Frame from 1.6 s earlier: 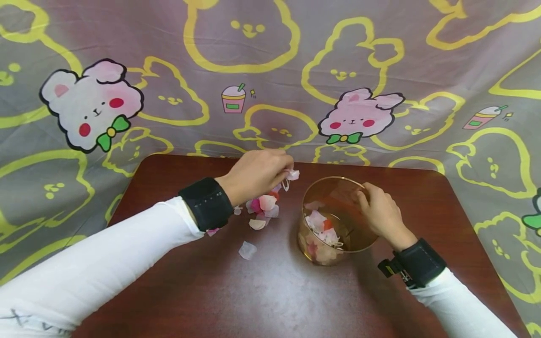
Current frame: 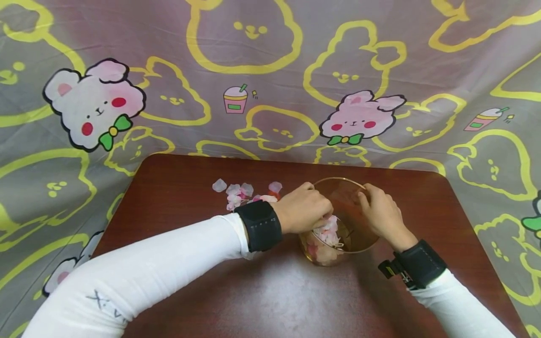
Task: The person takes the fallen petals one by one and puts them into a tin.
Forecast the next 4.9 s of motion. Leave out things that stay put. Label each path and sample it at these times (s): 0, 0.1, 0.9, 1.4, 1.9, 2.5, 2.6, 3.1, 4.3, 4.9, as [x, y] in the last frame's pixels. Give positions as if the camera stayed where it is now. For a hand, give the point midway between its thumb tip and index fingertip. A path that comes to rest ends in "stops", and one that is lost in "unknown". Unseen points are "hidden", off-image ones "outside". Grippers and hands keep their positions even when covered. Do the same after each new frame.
translucent lilac petal: [248, 251] [248, 251] [248, 251] [248, 251] [248, 251] [251, 249] [253, 244] [265, 209] [330, 211] [333, 230]
left hand: [311, 220] [311, 221] [280, 186] [244, 218] [238, 244] [239, 244] [241, 240] [249, 208] [312, 206] [313, 223]

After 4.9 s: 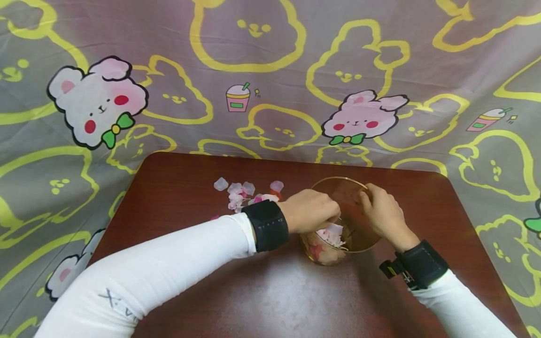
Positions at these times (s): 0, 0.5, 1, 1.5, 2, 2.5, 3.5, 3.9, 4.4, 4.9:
magenta petal: [214, 224] [214, 224] [214, 224] [214, 224] [216, 220] [214, 218] [235, 173] [269, 170] [318, 186] [316, 208]
left hand: [315, 222] [319, 211] [271, 188] [220, 211] [211, 218] [206, 217] [229, 177] [261, 174] [304, 189] [318, 211]

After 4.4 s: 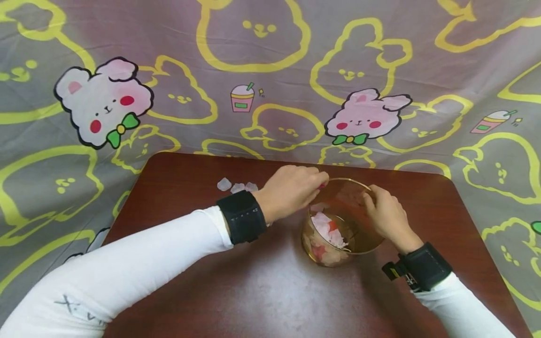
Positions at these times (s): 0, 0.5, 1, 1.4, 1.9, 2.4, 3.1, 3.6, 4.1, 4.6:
magenta petal: [322, 185] [320, 207] [318, 228] [317, 244] stops
translucent pale petal: [219, 224] [219, 224] [219, 224] [219, 224] [219, 224] [219, 224] [218, 224] [219, 217] [233, 187] [283, 172]
left hand: [308, 188] [322, 210] [322, 217] [317, 196] [260, 180] [222, 207] [208, 222] [208, 217] [222, 191] [270, 178]

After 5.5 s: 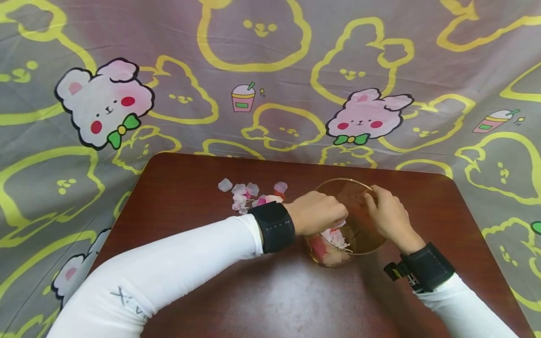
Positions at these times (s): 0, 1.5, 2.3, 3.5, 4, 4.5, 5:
translucent lilac petal: [225, 185] hidden hidden [220, 186] [244, 163] [302, 171] [330, 218]
left hand: [323, 222] [249, 177] [224, 180] [207, 185] [232, 164] [288, 173] [316, 217]

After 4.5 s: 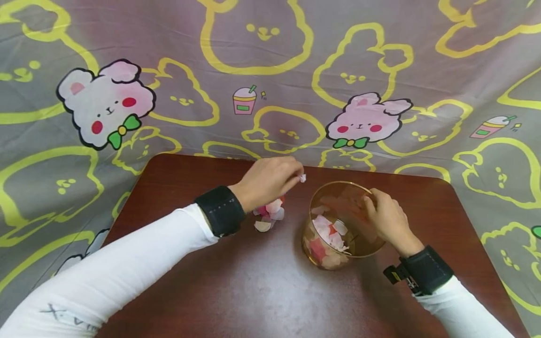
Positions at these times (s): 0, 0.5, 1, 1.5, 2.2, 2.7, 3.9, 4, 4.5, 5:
translucent lilac petal: [303, 177] [330, 224] hidden hidden hidden hidden hidden hidden hidden hidden
pale pink petal cluster with white stems: [239, 204] [239, 204] [239, 204] [239, 204] [239, 204] [242, 205] [241, 195] [242, 191] [254, 177] [287, 170]
left hand: [289, 179] [317, 223] [317, 224] [311, 198] [243, 180] [234, 199] [227, 193] [228, 189] [241, 175] [271, 170]

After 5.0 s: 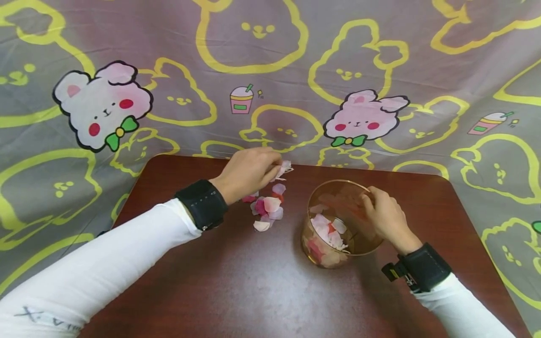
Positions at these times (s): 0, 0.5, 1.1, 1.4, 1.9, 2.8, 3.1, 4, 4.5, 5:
pale pink petal cluster with white stems: [284, 169] [323, 194] [341, 229] [340, 232] hidden hidden hidden hidden hidden hidden
translucent whitish petal: [235, 193] [235, 193] [235, 193] [235, 193] [235, 193] [235, 193] [236, 193] [234, 203] [245, 179] [272, 160]
left hand: [269, 169] [309, 189] [325, 221] [323, 226] [316, 201] [232, 183] [226, 191] [219, 202] [230, 180] [257, 162]

